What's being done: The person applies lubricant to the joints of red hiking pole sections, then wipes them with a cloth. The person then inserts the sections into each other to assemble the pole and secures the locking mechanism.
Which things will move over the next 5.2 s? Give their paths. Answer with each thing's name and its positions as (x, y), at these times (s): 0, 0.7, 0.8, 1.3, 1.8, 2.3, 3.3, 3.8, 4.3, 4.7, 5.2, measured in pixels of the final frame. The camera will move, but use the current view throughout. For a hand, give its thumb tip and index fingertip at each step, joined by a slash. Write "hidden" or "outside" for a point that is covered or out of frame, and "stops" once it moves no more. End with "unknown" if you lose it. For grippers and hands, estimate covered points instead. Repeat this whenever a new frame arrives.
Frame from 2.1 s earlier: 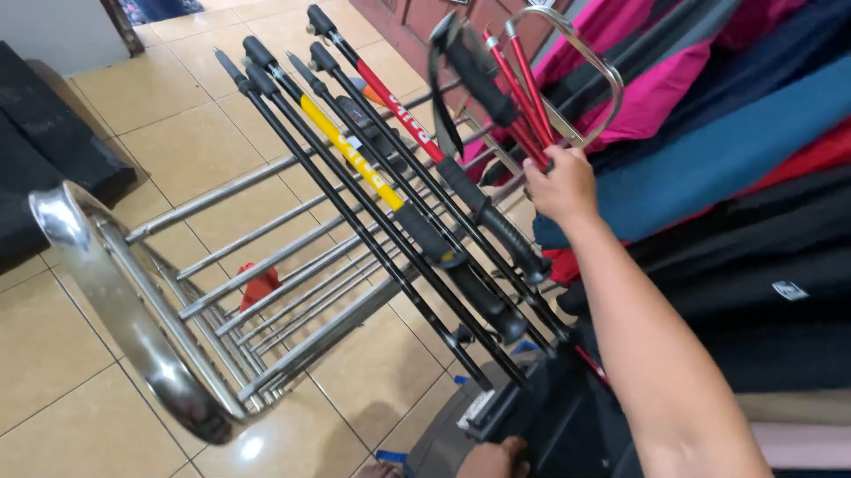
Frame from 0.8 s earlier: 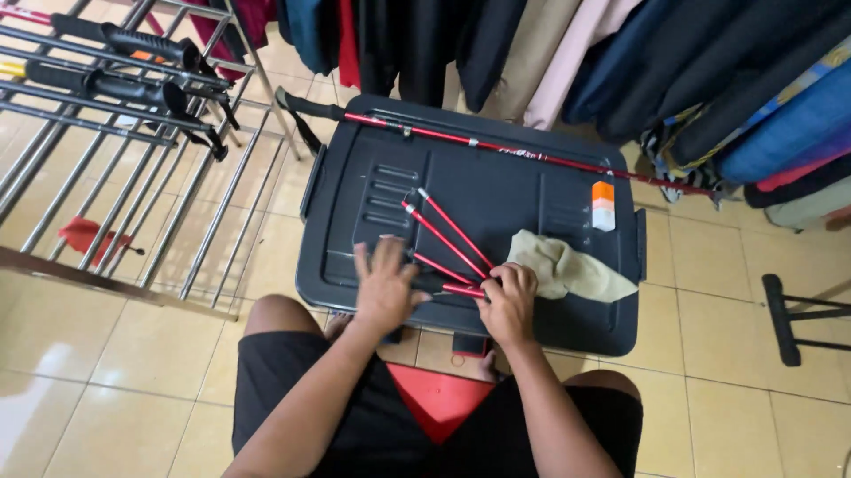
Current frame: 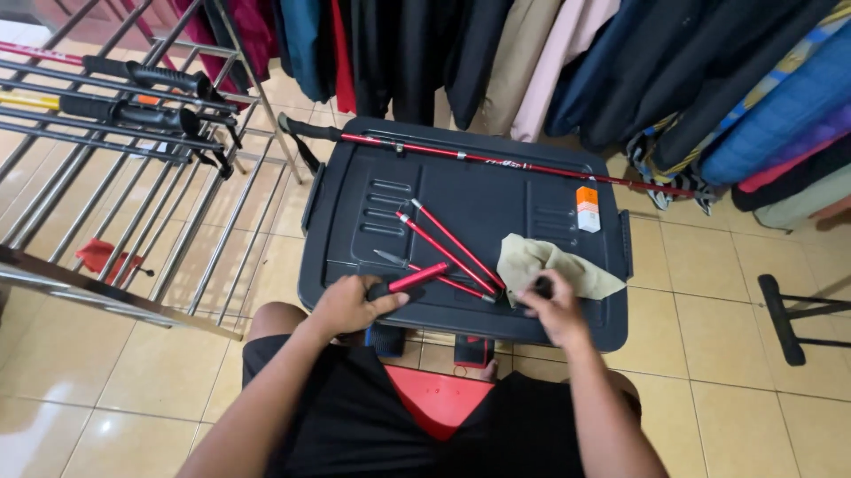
red pole section with black grip: (383, 288) (400, 273) (399, 277) (399, 278) (397, 277) (402, 276) (391, 274) (392, 269) (382, 271) stops
black locking clamp: (540, 287) (494, 302) (495, 295) (478, 296) (480, 299) (481, 302) (465, 295) stops
orange and white carton: (588, 208) (588, 208) (588, 208) (588, 208) (588, 208) (588, 208) (588, 208) (586, 208) (523, 243) (443, 318) (441, 352)
left hand: (403, 303)/(382, 305) (410, 283)/(416, 273) (405, 286)/(415, 273) (404, 290)/(414, 278) (402, 306)/(413, 263) (425, 301)/(431, 282) (434, 282)/(420, 274) (433, 280)/(428, 264) (468, 278)/(453, 241) (460, 336)/(454, 293) (457, 353)/(454, 338)
right hand: (517, 292)/(528, 281) (479, 318)/(477, 291) (481, 307)/(482, 277) (484, 307)/(476, 280) (480, 312)/(476, 290) (483, 310)/(487, 297) (564, 229)/(580, 231) (576, 226)/(589, 222) (518, 276)/(529, 263) (469, 314)/(464, 295) (468, 336)/(460, 330)

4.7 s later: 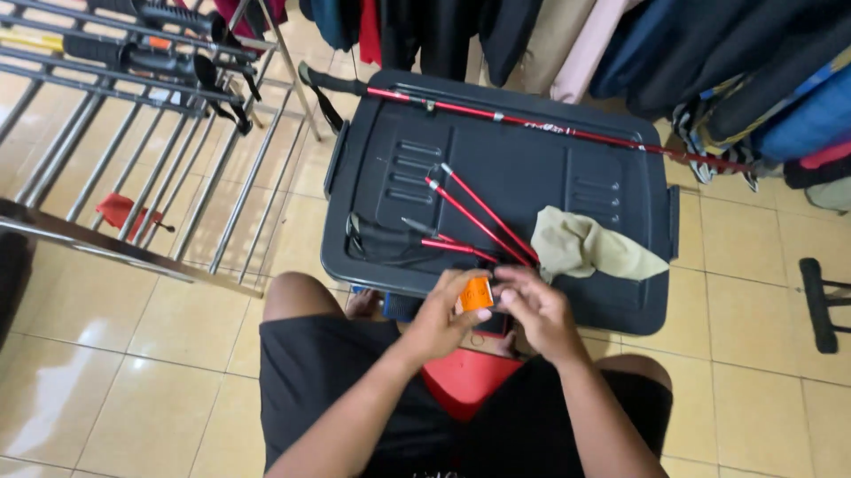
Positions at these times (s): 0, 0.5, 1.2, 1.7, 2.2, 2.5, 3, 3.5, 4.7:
orange and white carton: (475, 296) (469, 329) (475, 326) (472, 316) (473, 323) (468, 320) (465, 330) (465, 317) (446, 265)
left hand: (491, 315)/(486, 269) (486, 332)/(483, 315) (484, 345)/(476, 312) (486, 347)/(493, 297) (484, 353)/(488, 306) (484, 353)/(484, 318) (482, 364)/(477, 338) (468, 342)/(471, 312) (453, 286)/(455, 250)
right hand: (501, 292)/(497, 271) (496, 314)/(487, 307) (489, 325)/(477, 305) (496, 319)/(490, 313) (489, 328)/(481, 327) (488, 322)/(485, 329) (481, 330)/(483, 339) (500, 311)/(496, 316) (552, 290)/(552, 286)

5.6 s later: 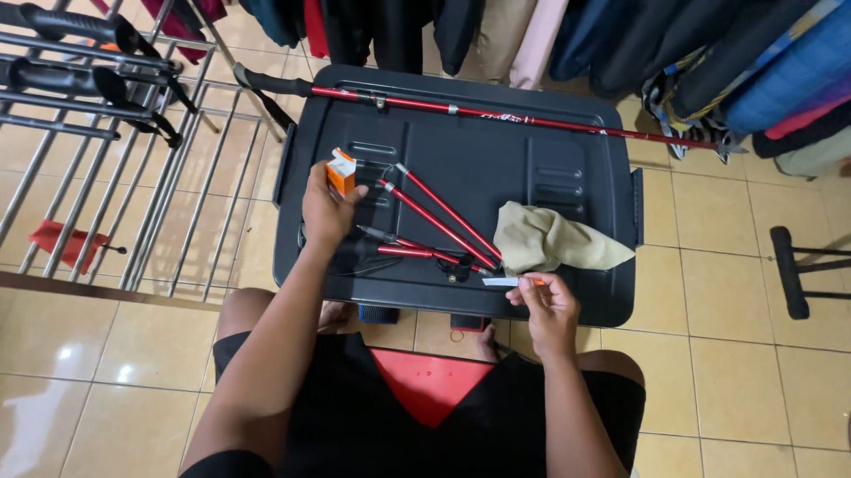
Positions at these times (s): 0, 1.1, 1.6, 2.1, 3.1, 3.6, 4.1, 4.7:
red pole section with black grip: (367, 248) (367, 248) (378, 246) (411, 292) (419, 333) (417, 334) (417, 335) (407, 337)
orange and white carton: (342, 173) (290, 174) (307, 196) stops
small white lubricant tube: (505, 281) (501, 280) (502, 282) (493, 299) (454, 329) (451, 330) (455, 328) (445, 341)
small orange tube cap: (537, 281) (531, 278) (533, 279) (513, 276) (463, 312) (463, 313) (478, 306) hidden
left hand: (365, 192)/(334, 166) (338, 184)/(293, 162) (403, 258)/(401, 245) (440, 276)/(440, 259) (462, 337)/(454, 323) (461, 338)/(455, 323) (462, 345)/(459, 326) (459, 346)/(456, 328)
right hand: (523, 279)/(524, 276) (517, 275)/(520, 273) (518, 275)/(520, 275) (510, 282)/(501, 272) (463, 304)/(454, 302) (458, 312)/(452, 311) (478, 308)/(476, 294) (511, 295)/(514, 291)

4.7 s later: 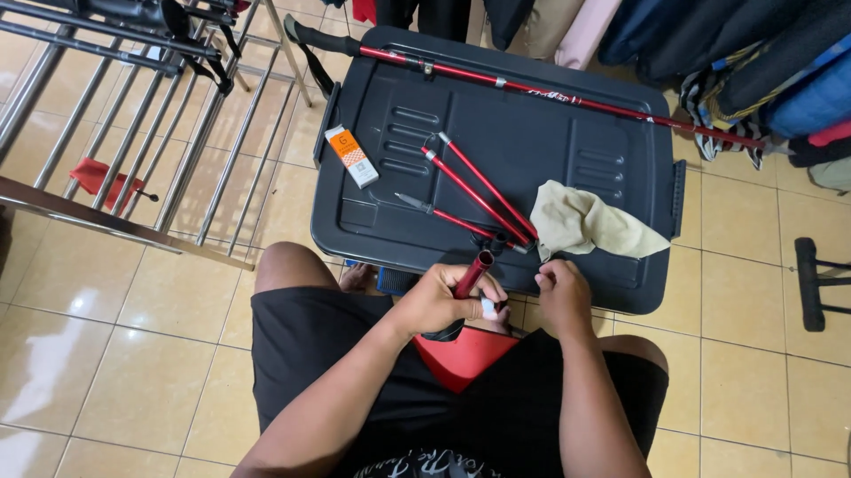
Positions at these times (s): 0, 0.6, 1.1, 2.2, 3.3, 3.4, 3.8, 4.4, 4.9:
red pole section with black grip: (456, 299) (449, 296) (450, 307) (454, 326) stops
small white lubricant tube: (488, 308) (483, 295) (482, 285) (517, 277) stops
left hand: (502, 314)/(501, 296) (496, 306)/(492, 284) (498, 297)/(489, 286) (472, 300)/(475, 303) (475, 302)/(472, 306) (473, 302)/(471, 306) (471, 291)/(472, 304) (463, 284)/(478, 305) (476, 293)/(476, 305)
right hand: (540, 276)/(544, 273) (538, 276)/(553, 260) (479, 296)/(473, 299) (526, 277)/(525, 272) stops

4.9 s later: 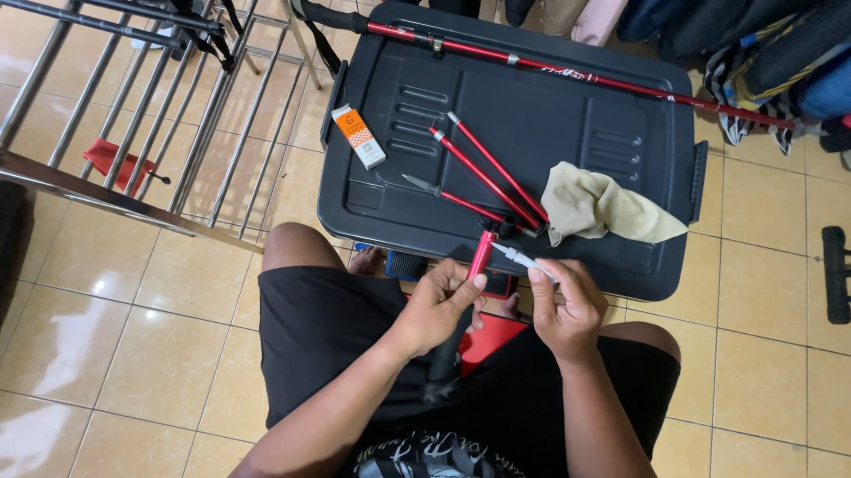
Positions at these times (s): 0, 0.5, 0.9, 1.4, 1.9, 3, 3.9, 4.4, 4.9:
red pole section with black grip: (461, 305) (458, 308) (456, 304) (458, 305) (457, 303) (448, 288) (455, 297) stops
small white lubricant tube: (527, 262) (527, 259) (528, 259) (530, 260) (533, 257) (486, 269) (492, 285) (489, 290) (491, 292)
small orange tube cap: hidden hidden hidden hidden hidden (550, 261) (512, 275) (506, 282) (502, 289)
left hand: (483, 275)/(483, 287) (485, 286)/(470, 288) (483, 276)/(478, 284) (465, 260)/(484, 280) (467, 260)/(486, 279) (482, 287)/(470, 289) (491, 298)/(479, 297) stops
right hand: (534, 265)/(535, 259) (534, 263)/(535, 257) (534, 264)/(535, 258) (539, 263)/(538, 258) (541, 261)/(539, 257) (543, 267)/(548, 256) (513, 271)/(505, 272) (499, 277)/(498, 284) (501, 284)/(495, 287)

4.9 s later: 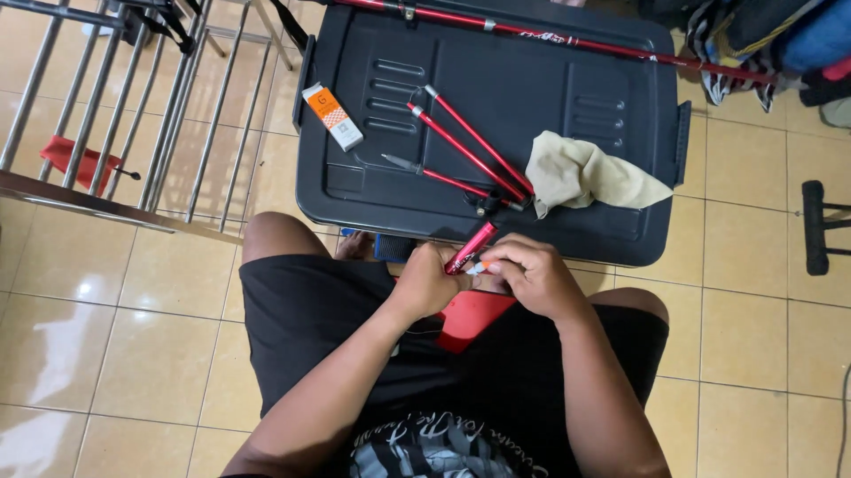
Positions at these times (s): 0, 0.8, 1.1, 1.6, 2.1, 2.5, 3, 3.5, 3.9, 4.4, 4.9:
red pole section with black grip: (441, 279) (437, 275) (416, 245) (398, 240) (403, 244) (404, 246) (401, 243) (399, 246) (407, 247) (408, 245) (391, 271)
black locking clamp: (484, 204) (484, 204) (484, 204) (484, 204) (484, 204) (484, 204) (484, 204) (484, 204) (491, 202) (520, 194) (506, 220)
small white lubricant tube: (475, 270) (495, 259) (577, 232) (577, 217) stops
small orange tube cap: (487, 266) hidden hidden (595, 226) stops
beige cloth: (589, 177) (589, 177) (589, 177) (589, 177) (589, 177) (590, 170) (702, 137) (574, 163) (576, 171) stops
left hand: (479, 281)/(472, 274) (468, 277)/(463, 263) (454, 237)/(444, 228) (434, 236)/(425, 231) (437, 240)/(428, 234) (439, 243)/(432, 236) (439, 231)/(431, 239) (431, 233)/(428, 241) (434, 233)/(424, 241) (443, 244)/(431, 267) (422, 278)/(412, 290)
right hand: (486, 260)/(480, 263) (516, 248)/(511, 247) (605, 227)/(602, 231) (460, 302)/(465, 279) (503, 262)/(497, 248) (550, 193)/(576, 172) (750, 146)/(749, 146) (566, 167)/(563, 163) (488, 208)/(493, 186) (537, 201)/(530, 188) (499, 225)/(512, 199)

